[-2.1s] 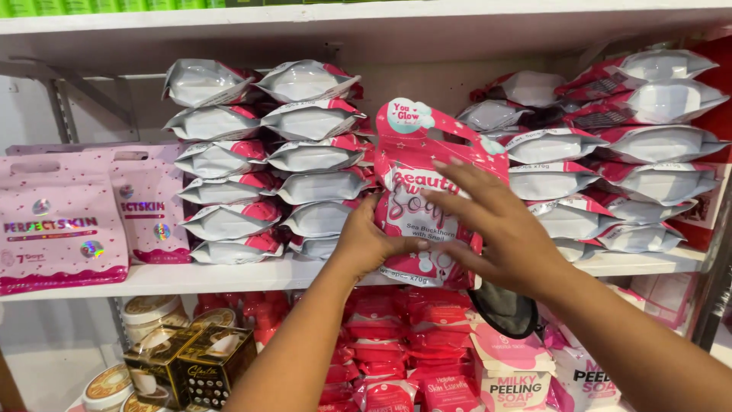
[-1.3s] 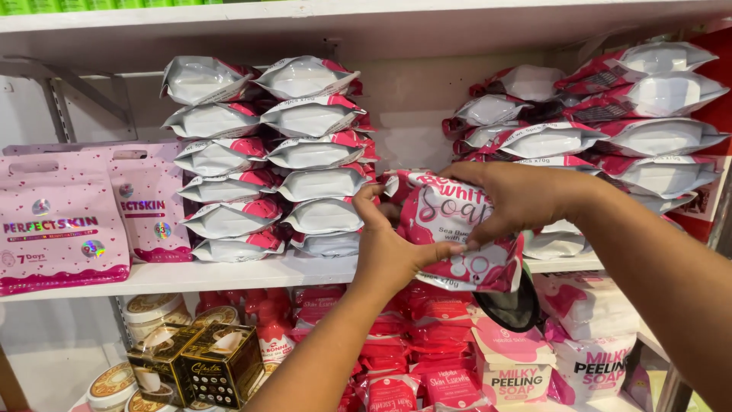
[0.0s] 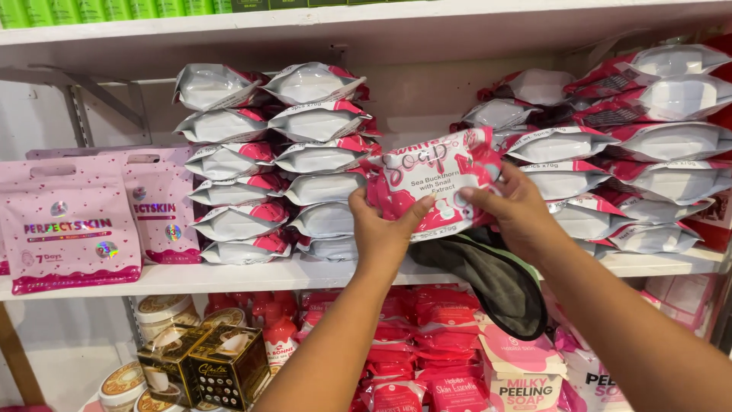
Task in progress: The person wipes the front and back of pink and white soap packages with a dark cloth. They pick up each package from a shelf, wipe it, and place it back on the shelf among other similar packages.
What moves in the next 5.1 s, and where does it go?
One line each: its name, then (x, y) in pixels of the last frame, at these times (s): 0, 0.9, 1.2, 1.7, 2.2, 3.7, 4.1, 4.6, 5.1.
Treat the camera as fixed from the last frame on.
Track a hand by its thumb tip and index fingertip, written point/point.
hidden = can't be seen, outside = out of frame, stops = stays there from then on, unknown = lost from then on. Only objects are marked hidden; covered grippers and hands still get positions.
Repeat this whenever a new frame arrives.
pink and white soap package: (437, 185) (427, 154) (419, 169) (402, 168) (414, 165) (435, 157) stops
dark gray and green cloth: (492, 278) (492, 278) (492, 278) (492, 278) (492, 278) (492, 278) (492, 278) (644, 271) outside
left hand: (426, 200)/(376, 186) (425, 252)/(416, 204) (421, 250)/(416, 207) (415, 244)/(412, 209) (421, 197)/(413, 171) (446, 222)/(415, 178) (440, 227)/(417, 177) (458, 227)/(453, 179) (526, 141)/(501, 144)
right hand: (466, 191)/(469, 168) (433, 136)/(479, 132) (443, 143)/(469, 148) (404, 161)/(420, 151) (439, 170)/(438, 166) (442, 164)/(458, 121) (452, 200)/(458, 197) (502, 284)/(479, 250) outside

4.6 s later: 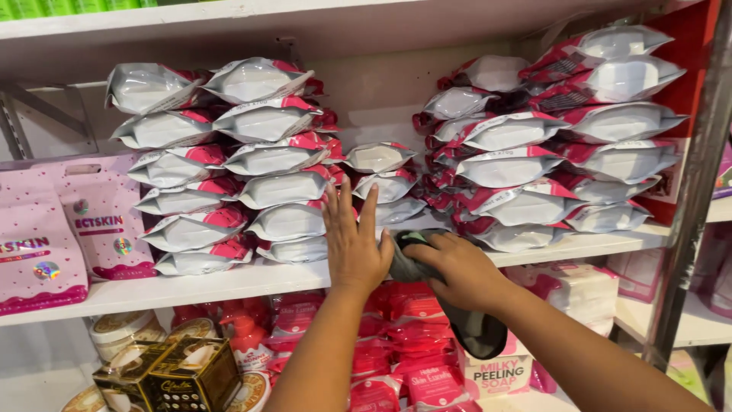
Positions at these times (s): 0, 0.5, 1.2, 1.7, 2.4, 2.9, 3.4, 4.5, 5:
pink and white soap package: (509, 132) (509, 132) (469, 141) (476, 138) (436, 202) (392, 274) (432, 317) (415, 345) (424, 360)
dark gray and green cloth: (452, 286) (587, 156) (557, 178) (555, 179) (483, 218) (456, 333) (511, 352) (467, 343) (487, 344)
left hand: (386, 229)/(373, 184) (449, 140)/(431, 143) (437, 142)/(437, 147) (432, 125)/(437, 123) (422, 211)/(422, 191) (390, 309)/(398, 296) (387, 345)/(386, 331) (443, 376)/(425, 334) (426, 395)/(417, 334)
right hand: (432, 281)/(409, 249) (614, 119)/(641, 81) (533, 161)/(574, 111) (554, 155)/(592, 118) (452, 226)/(436, 169) (428, 297)/(460, 238) (492, 303)/(518, 259) (451, 287)/(453, 246) (454, 282)/(452, 261)

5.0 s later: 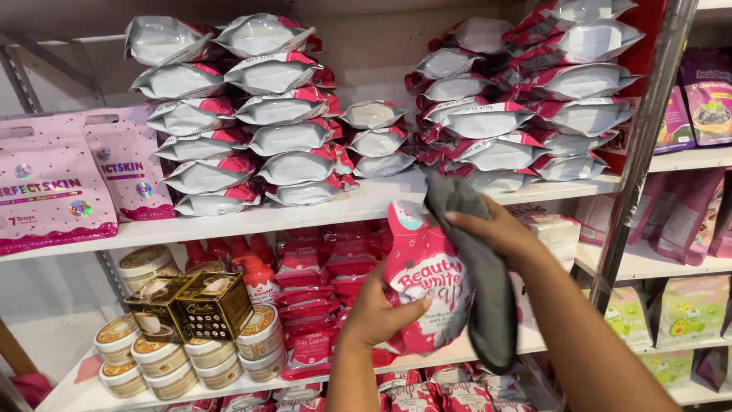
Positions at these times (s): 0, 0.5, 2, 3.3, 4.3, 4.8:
pink and white soap package: (426, 280) (403, 291) (394, 245) (396, 276) (374, 208) (424, 196)
dark gray and green cloth: (478, 269) (456, 275) (430, 311) (425, 307) (440, 311) (500, 230)
left hand: (428, 302)/(421, 257) (408, 289)/(399, 271) (422, 274)/(382, 240) (409, 290)/(416, 283) (395, 216)/(355, 205) (412, 228)/(393, 207)
right hand: (452, 218)/(450, 204) (435, 236)/(447, 198) (424, 305)/(431, 268) (413, 283)/(413, 242) (425, 347)/(438, 263) (465, 251)/(481, 207)

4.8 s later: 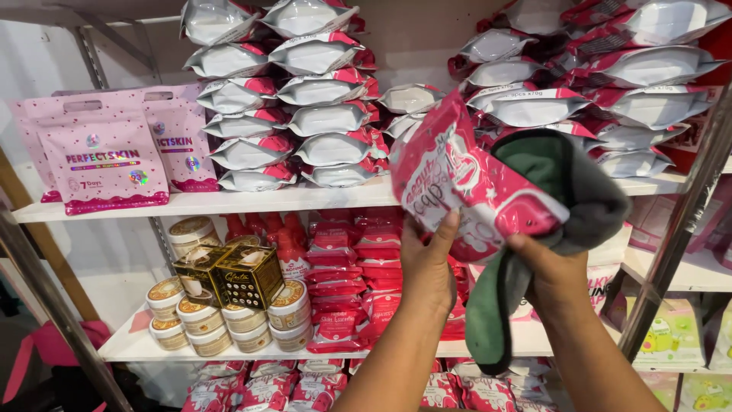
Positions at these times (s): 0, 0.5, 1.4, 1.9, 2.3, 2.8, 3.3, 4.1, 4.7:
pink and white soap package: (467, 183) (437, 183) (362, 181) (349, 170) (389, 175) (402, 174) (422, 162) (402, 141) (434, 83)
dark gray and green cloth: (549, 223) (479, 271) (463, 265) (455, 216) (428, 175) stops
left hand: (453, 214)/(433, 193) (415, 197)/(417, 186) (342, 199)/(348, 187) (349, 190)/(308, 182) (404, 189)/(355, 163) (421, 187)/(348, 130) (425, 191)/(375, 120) (397, 137)/(370, 128) (400, 154)/(360, 131)
right hand: (508, 242)/(528, 198) (475, 286)/(468, 259) (461, 261)/(475, 215) (404, 189)/(398, 154) (429, 169)/(411, 136) (417, 206)/(399, 130) (442, 188)/(433, 131) (440, 150)/(465, 95) (457, 78)/(502, 47)

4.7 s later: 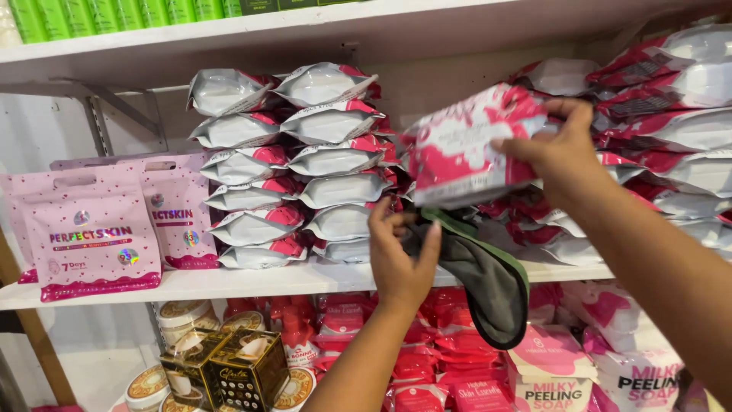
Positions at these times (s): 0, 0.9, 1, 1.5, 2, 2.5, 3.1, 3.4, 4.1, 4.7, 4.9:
pink and white soap package: (471, 147) (436, 137) (437, 139) (427, 139) (433, 133) (421, 138) stops
pink and white soap package: (612, 169) (612, 169) (612, 169) (612, 169) (612, 169) (612, 169) (612, 169) (612, 169) (549, 175) (558, 143) (525, 156)
dark gray and green cloth: (480, 272) (480, 272) (480, 272) (480, 272) (480, 272) (480, 272) (513, 285) (714, 206) (682, 229) (653, 229) (650, 232)
left hand: (438, 229)/(388, 200) (449, 241)/(434, 188) (447, 241)/(433, 189) (442, 239)/(425, 193) (440, 236)/(431, 196) (436, 243)/(426, 219) (435, 238)/(444, 207) (495, 200)/(482, 187) (529, 153)/(510, 168) (530, 154)/(480, 140) (494, 171)/(446, 148)
right hand: (501, 142)/(549, 108) (453, 113)/(480, 106) (456, 115)/(472, 121) (432, 140)/(448, 122) (407, 183)/(411, 141) (439, 183)/(435, 152) (512, 297)/(502, 266) outside (642, 216)/(657, 160) (633, 218)/(659, 173) (647, 207)/(672, 176)

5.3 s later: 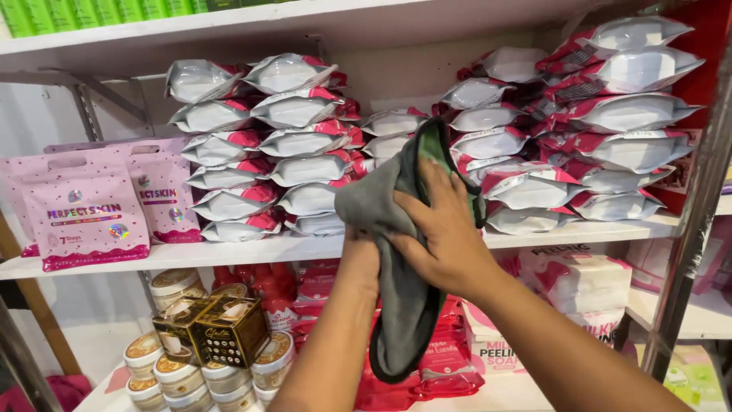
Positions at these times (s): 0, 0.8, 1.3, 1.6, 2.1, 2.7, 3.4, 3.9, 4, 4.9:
pink and white soap package: (442, 171) (382, 260) (382, 298) (377, 275) (383, 281) (394, 294) (351, 255) (380, 259) (377, 254) (444, 247)
dark gray and green cloth: (406, 240) (438, 300) (442, 339) (413, 337) (395, 321) (449, 302) (451, 312) (469, 303) (463, 319) (490, 340)
left hand: (384, 204)/(377, 183) (394, 291)/(368, 242) (395, 305)/(387, 260) (411, 297)/(400, 266) (414, 311)/(406, 279) (411, 324)/(398, 273) (363, 266)/(336, 231) (375, 256)/(347, 244) (372, 250)/(348, 240) (401, 260)/(338, 252)
right hand: (393, 237)/(399, 193) (445, 247)/(484, 197) (476, 285)/(483, 252) (444, 294)/(459, 258) (412, 265)/(421, 226) (444, 248)/(453, 201) (470, 257)/(474, 224) (472, 281)/(479, 256) (463, 309)/(475, 281) (490, 299)/(496, 270)

